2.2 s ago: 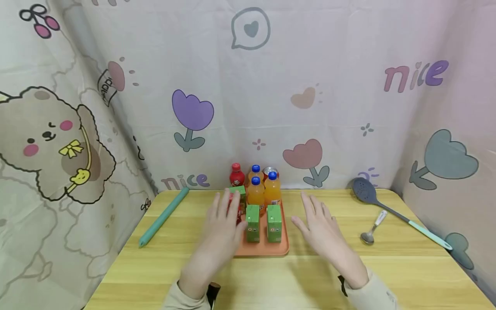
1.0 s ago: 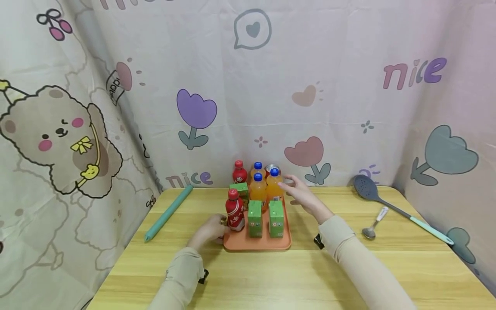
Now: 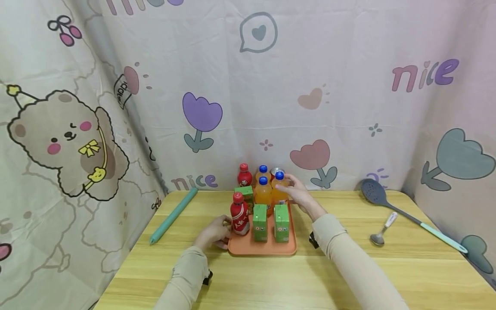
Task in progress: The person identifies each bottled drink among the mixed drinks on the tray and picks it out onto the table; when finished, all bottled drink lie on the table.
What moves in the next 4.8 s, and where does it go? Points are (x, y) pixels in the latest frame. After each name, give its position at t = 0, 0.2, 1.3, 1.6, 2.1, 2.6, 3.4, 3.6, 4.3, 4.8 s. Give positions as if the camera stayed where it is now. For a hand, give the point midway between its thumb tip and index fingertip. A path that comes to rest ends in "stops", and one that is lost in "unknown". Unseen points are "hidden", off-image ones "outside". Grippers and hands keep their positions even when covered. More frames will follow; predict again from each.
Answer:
orange drink bottle with blue cap: (280, 190) (279, 191) (296, 184) (302, 183) (308, 182) (308, 184) (307, 185) (307, 186) (309, 182) (309, 182)
right hand: (274, 181) (274, 181) (296, 168) (305, 166) (310, 167) (308, 168) (306, 171) (308, 168) (273, 178) (261, 184)

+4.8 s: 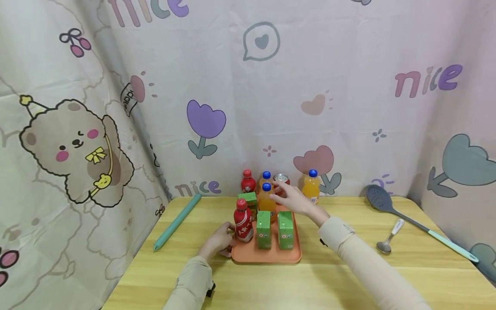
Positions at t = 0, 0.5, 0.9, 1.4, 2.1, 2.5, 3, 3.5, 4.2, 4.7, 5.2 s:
orange drink bottle with blue cap: (266, 201) (266, 201) (267, 201) (268, 201) (279, 191) (291, 189) (307, 191) (326, 192) (336, 192) stops
right hand: (265, 190) (262, 192) (263, 193) (263, 195) (277, 181) (290, 178) (308, 178) (329, 177) (336, 179) stops

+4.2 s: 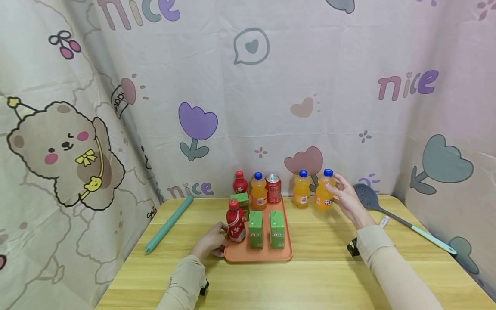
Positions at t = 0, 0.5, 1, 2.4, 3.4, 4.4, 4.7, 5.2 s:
red drink bottle with red cap: (236, 222) (236, 222) (236, 222) (236, 222) (235, 221) (228, 210) (229, 202) (245, 193)
right hand: (325, 178) (324, 179) (323, 178) (245, 205) (230, 217) (223, 208) (225, 197) (245, 184)

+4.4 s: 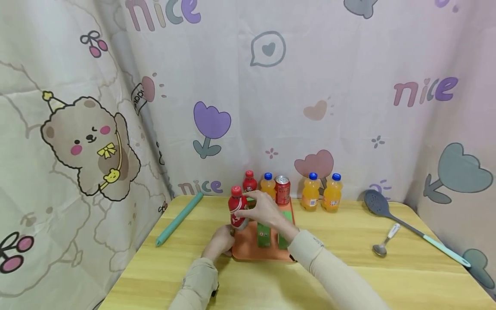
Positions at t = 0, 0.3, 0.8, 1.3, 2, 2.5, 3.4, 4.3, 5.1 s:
red drink bottle with red cap: (238, 208) (240, 201) (256, 194) (283, 185) (306, 190) (309, 198) (306, 206) (299, 200) (299, 200)
right hand: (233, 205) (236, 195) (256, 183) (284, 174) (307, 181) (310, 191) (304, 199) (288, 179) (266, 181)

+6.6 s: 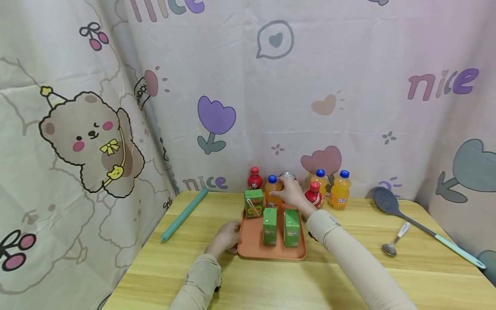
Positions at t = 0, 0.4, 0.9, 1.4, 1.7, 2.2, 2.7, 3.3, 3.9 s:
orange drink bottle with blue cap: (273, 192) (275, 183) (278, 178) (290, 179) (299, 185) (321, 196) (340, 199) (338, 202) (337, 205)
right hand: (269, 186) (271, 174) (277, 165) (294, 163) (303, 168) (325, 179) (344, 186) (340, 191) (339, 196)

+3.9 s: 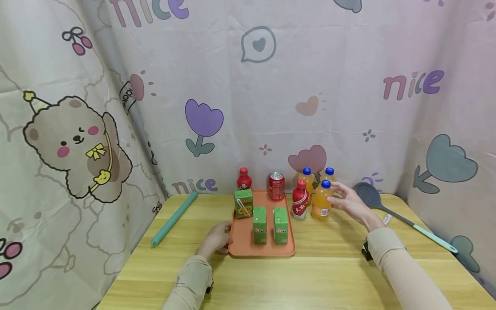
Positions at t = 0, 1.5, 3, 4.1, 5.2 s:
orange drink bottle with blue cap: (322, 201) (320, 183) stops
red drink bottle with red cap: (244, 180) (244, 180) (245, 179) (249, 179) (262, 157)
right hand: (325, 192) (259, 160) (239, 177) (242, 180) (257, 152)

